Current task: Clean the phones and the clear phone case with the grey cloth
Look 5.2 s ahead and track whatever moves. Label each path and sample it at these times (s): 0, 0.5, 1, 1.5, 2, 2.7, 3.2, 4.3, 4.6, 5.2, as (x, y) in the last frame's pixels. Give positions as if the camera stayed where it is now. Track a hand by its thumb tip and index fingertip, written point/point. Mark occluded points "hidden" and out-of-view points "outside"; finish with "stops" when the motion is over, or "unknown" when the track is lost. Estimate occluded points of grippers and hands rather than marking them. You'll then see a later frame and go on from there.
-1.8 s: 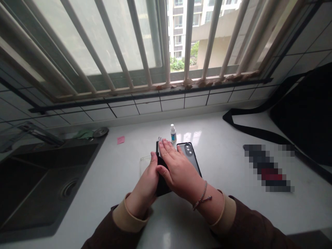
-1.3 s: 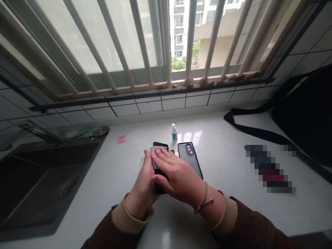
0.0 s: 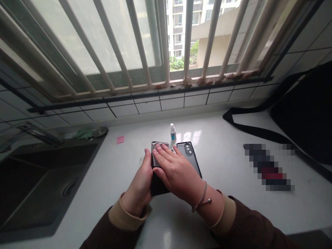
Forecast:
grey cleaning cloth: (156, 154) (164, 148) (153, 162) (156, 200) (168, 181) (214, 166) (217, 168) (206, 152) (197, 132) (188, 132)
black phone with curved screen: (160, 172) (160, 170) (145, 162) (139, 159) (157, 166) (200, 155) (205, 158) stops
left hand: (151, 149)/(165, 146) (154, 151)/(165, 148) (137, 150)/(155, 150) (126, 150)/(144, 147) (150, 149)/(161, 149) (156, 152)/(164, 156) (160, 154)/(166, 158) (162, 157)/(163, 163) (160, 158)/(160, 164) (161, 158)/(160, 165)
right hand: (154, 170)/(152, 151) (164, 158)/(158, 149) (155, 173)/(150, 171) (154, 180)/(154, 183) (161, 158)/(160, 165) (201, 145)/(200, 152) (205, 149)/(206, 156) (207, 135)/(206, 142) (198, 120)/(195, 125) (189, 124)/(190, 122)

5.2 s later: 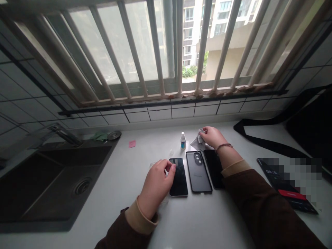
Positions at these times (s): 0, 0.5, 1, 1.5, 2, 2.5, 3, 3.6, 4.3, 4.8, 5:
phone with silver edge: (178, 177) (178, 177) (178, 177) (176, 179) (176, 179) (171, 181) (169, 183) (168, 180) (172, 178) (172, 179) (172, 181)
clear phone case: (165, 198) (165, 198) (165, 198) (165, 198) (160, 184) (162, 185) (163, 186) (167, 184) (170, 181) stops
left hand: (175, 165)/(173, 172) (170, 163)/(170, 167) (161, 165)/(156, 161) (157, 168)/(155, 163) (148, 166)/(153, 161) (157, 166)/(159, 164) (160, 167)/(165, 167) (162, 169)/(165, 172) (168, 171)/(167, 172) (169, 172)/(168, 171) (171, 172)/(168, 170)
right hand: (200, 133)/(201, 131) (203, 136)/(205, 133) (179, 180)/(174, 156) (176, 206)/(162, 161) (176, 201)/(167, 166) (172, 203)/(162, 167) (170, 207)/(161, 168) (167, 200)/(164, 167) (181, 201)/(169, 160) (185, 189)/(170, 161) (183, 190)/(170, 161)

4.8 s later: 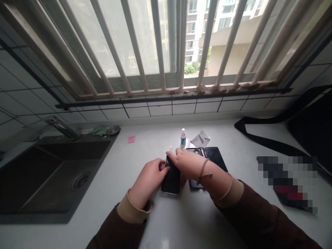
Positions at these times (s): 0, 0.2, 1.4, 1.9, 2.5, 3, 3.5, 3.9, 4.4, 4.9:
phone with silver edge: (172, 175) (171, 177) (165, 169) (164, 166) (167, 156) (165, 149) (168, 147) (169, 146) (169, 152) (170, 153)
clear phone case: (171, 176) (171, 178) (166, 170) (165, 167) (167, 157) (166, 150) (168, 147) (170, 147) (169, 152) (170, 154)
left hand: (169, 167)/(167, 167) (171, 168)/(168, 166) (157, 147)/(165, 151) (149, 146)/(157, 151) (151, 146)/(157, 148) (148, 145)/(154, 146) (152, 146)/(158, 146) (152, 146)/(158, 145) (150, 146)/(156, 150) (152, 147)/(157, 151)
right hand: (184, 185)/(169, 157) (183, 186)/(170, 157) (166, 141)/(174, 153) (171, 164)/(172, 180) (180, 153)/(183, 164) (175, 159)/(175, 171) (184, 155)/(185, 174) (186, 151)/(187, 172) (190, 149)/(186, 170) (188, 151)/(188, 166)

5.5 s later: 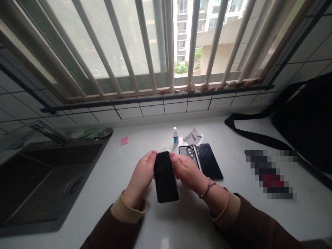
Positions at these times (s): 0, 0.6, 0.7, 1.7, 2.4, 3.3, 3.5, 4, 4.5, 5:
phone with silver edge: (166, 177) (170, 181) (172, 182) (156, 170) (150, 164) stops
clear phone case: (167, 178) (170, 182) (171, 183) (155, 170) (155, 171) (155, 171) (155, 171) hidden hidden hidden
black-rimmed phone case: (188, 155) (188, 155) (188, 155) (188, 155) (188, 155) (191, 157) (190, 157) (178, 140) (159, 161) (157, 167)
left hand: (158, 152)/(160, 158) (164, 155)/(163, 167) (165, 156)/(165, 167) (164, 166)/(149, 149) (160, 166)/(152, 159) (161, 167)/(153, 164) (162, 166)/(152, 163) (167, 159)/(165, 148) (147, 151)/(152, 144) (153, 152)/(156, 146)
right hand: (170, 153)/(170, 170) (170, 154)/(172, 166) (170, 154)/(173, 166) (173, 160)/(180, 150) (181, 161)/(183, 155) (183, 162)/(185, 158) (187, 162)/(183, 161) (171, 164)/(166, 152) (174, 156)/(168, 147) (192, 156)/(197, 147)

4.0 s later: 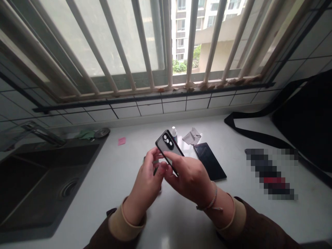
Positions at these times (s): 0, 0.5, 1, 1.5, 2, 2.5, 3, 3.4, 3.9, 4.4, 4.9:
black phone with curved screen: (211, 161) (211, 161) (211, 161) (208, 160) (200, 161) (172, 175) (172, 178) (169, 179) (168, 179) (162, 186) (163, 186)
black-rimmed phone case: hidden (153, 168) (147, 178) (151, 178) (149, 177) hidden (156, 180) (157, 180) (160, 181) hidden hidden
left hand: (165, 161)/(163, 149) (143, 152)/(149, 144) (149, 154)/(153, 147) (151, 154)/(155, 147) (151, 152)/(154, 148) (157, 156)/(165, 151) (161, 158)/(172, 154) (160, 157)/(172, 157) (161, 157)/(173, 160) (160, 157)/(183, 173) (162, 158)/(184, 177)
right hand: (169, 167)/(163, 154) (172, 158)/(166, 148) (191, 157)/(196, 147) (198, 156)/(201, 150) (191, 151)/(200, 141) (165, 169)/(165, 150) (165, 162)/(171, 147) (165, 164)/(165, 150) (163, 165)/(164, 151) (178, 145)/(174, 164) (177, 146)/(171, 161)

